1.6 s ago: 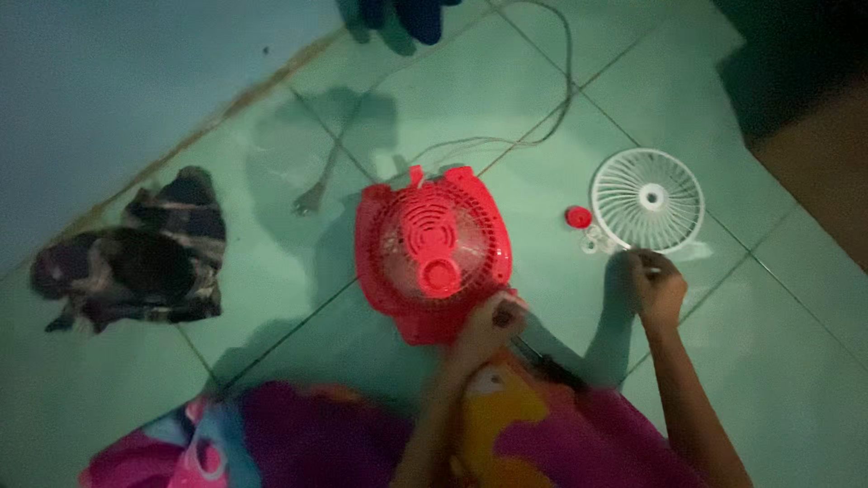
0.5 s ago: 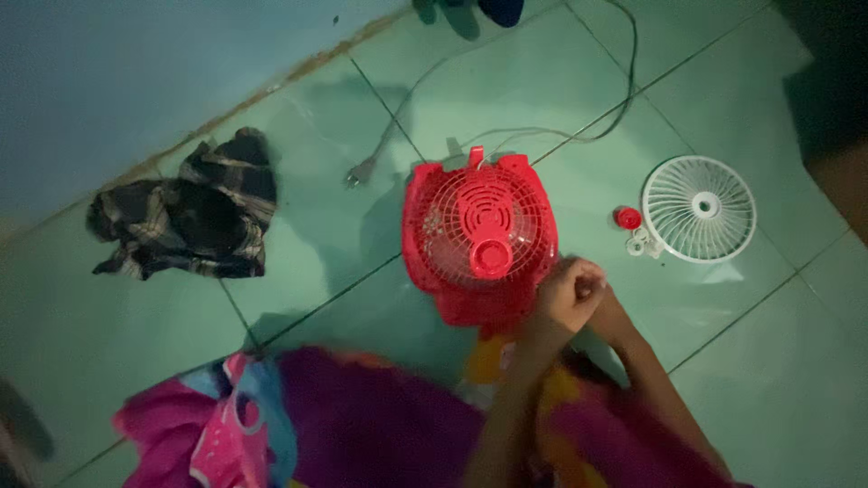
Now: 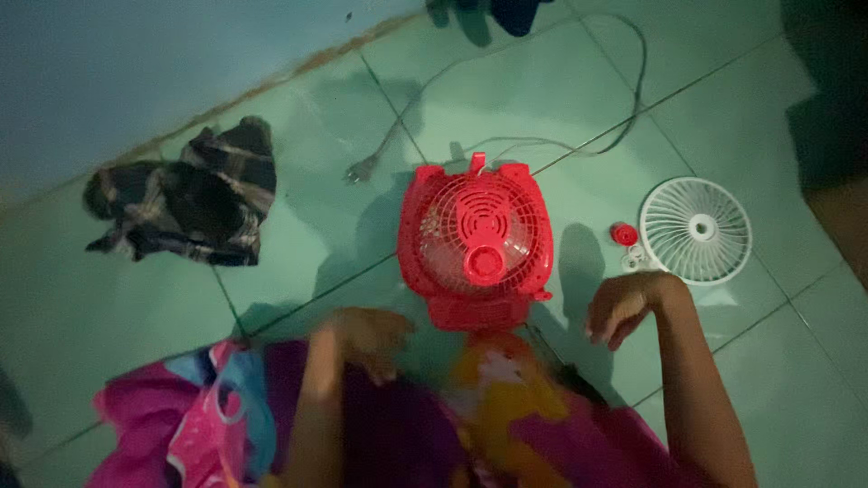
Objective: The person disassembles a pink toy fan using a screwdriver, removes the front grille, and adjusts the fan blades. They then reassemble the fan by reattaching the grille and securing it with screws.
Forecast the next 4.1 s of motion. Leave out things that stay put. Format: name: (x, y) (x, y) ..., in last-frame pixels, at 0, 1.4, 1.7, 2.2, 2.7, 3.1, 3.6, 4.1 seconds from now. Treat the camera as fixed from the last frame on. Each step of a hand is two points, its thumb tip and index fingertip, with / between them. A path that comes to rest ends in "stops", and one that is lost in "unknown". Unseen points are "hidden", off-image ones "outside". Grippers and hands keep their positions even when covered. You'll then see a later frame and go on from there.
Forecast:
pink car-shaped toy fan: (476, 245) (488, 252) (491, 252) (490, 216) (489, 171) (487, 203) (489, 234) (487, 238)
small white plastic hub plate: (646, 262) (646, 262) (646, 262) (646, 262) (646, 262) (646, 262) (646, 262) (674, 244)
left hand: (398, 368)/(417, 333) (433, 282)/(418, 248) (427, 297)/(421, 249) (422, 250)/(402, 232) (418, 168)/(392, 160) (423, 189)/(401, 189) (425, 209)/(410, 227) (422, 210)/(406, 223)
right hand: (598, 336)/(589, 333) (547, 306)/(549, 286) (563, 314)/(568, 293) (560, 254)/(586, 220) (565, 163)/(573, 172) (556, 168)/(574, 181) (547, 188)/(569, 216) (657, 229)/(677, 227)

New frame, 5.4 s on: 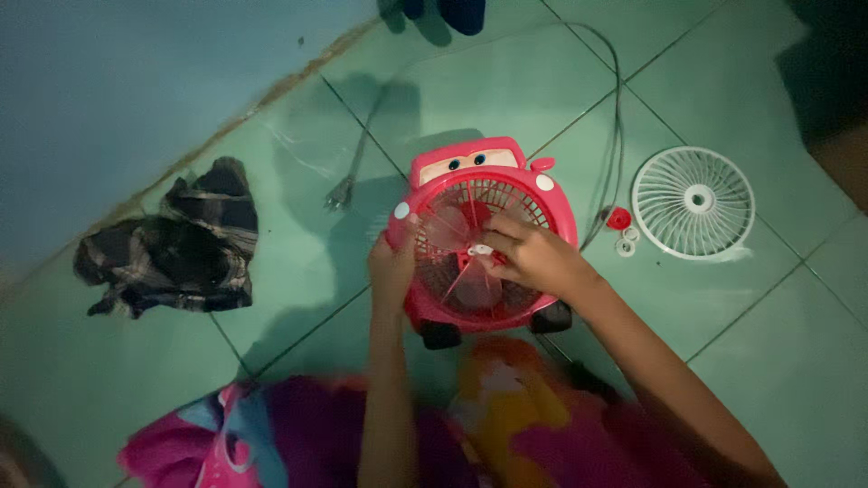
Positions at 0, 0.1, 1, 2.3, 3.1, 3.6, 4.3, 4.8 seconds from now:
right hand: (484, 261)/(482, 242) (484, 260)/(481, 240) (624, 256)/(647, 248) (626, 241)/(629, 233) (504, 251)/(509, 242) (505, 253)/(512, 247) (504, 252)/(506, 242) (507, 254)/(506, 236)

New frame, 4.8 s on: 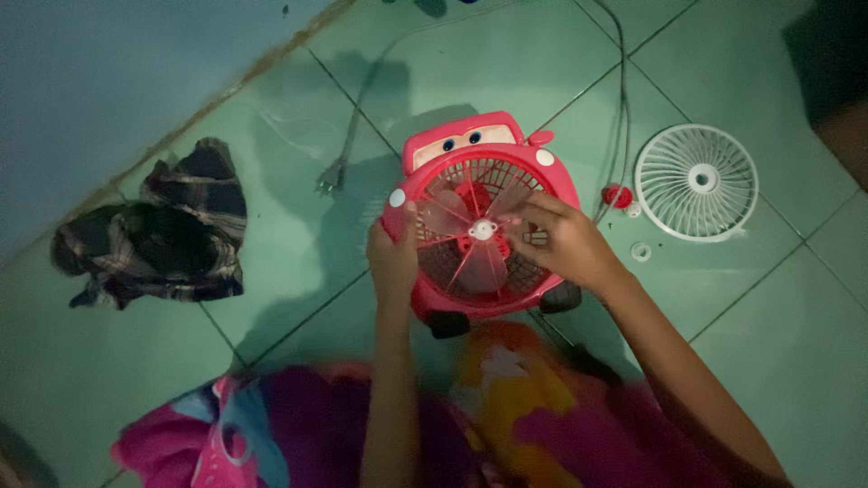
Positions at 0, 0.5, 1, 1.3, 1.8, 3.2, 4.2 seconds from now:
black and yellow screwdriver: (578, 357) (578, 357) (584, 359) (597, 355) (677, 275) (682, 210) (653, 253)
tiny metal screw: hidden hidden hidden hidden hidden (484, 222) (515, 271)
left hand: (410, 208)/(397, 218) (506, 244)/(507, 218) (507, 230)/(499, 217) (509, 231)/(501, 222) (509, 238)/(502, 229) (480, 219)/(481, 216) (505, 281)/(509, 276)
right hand: (510, 236)/(509, 218) (623, 367)/(625, 333) (598, 379)/(600, 351) (597, 367)/(599, 343) (686, 282)/(673, 266) (671, 207)/(698, 188) (676, 243)/(668, 231)

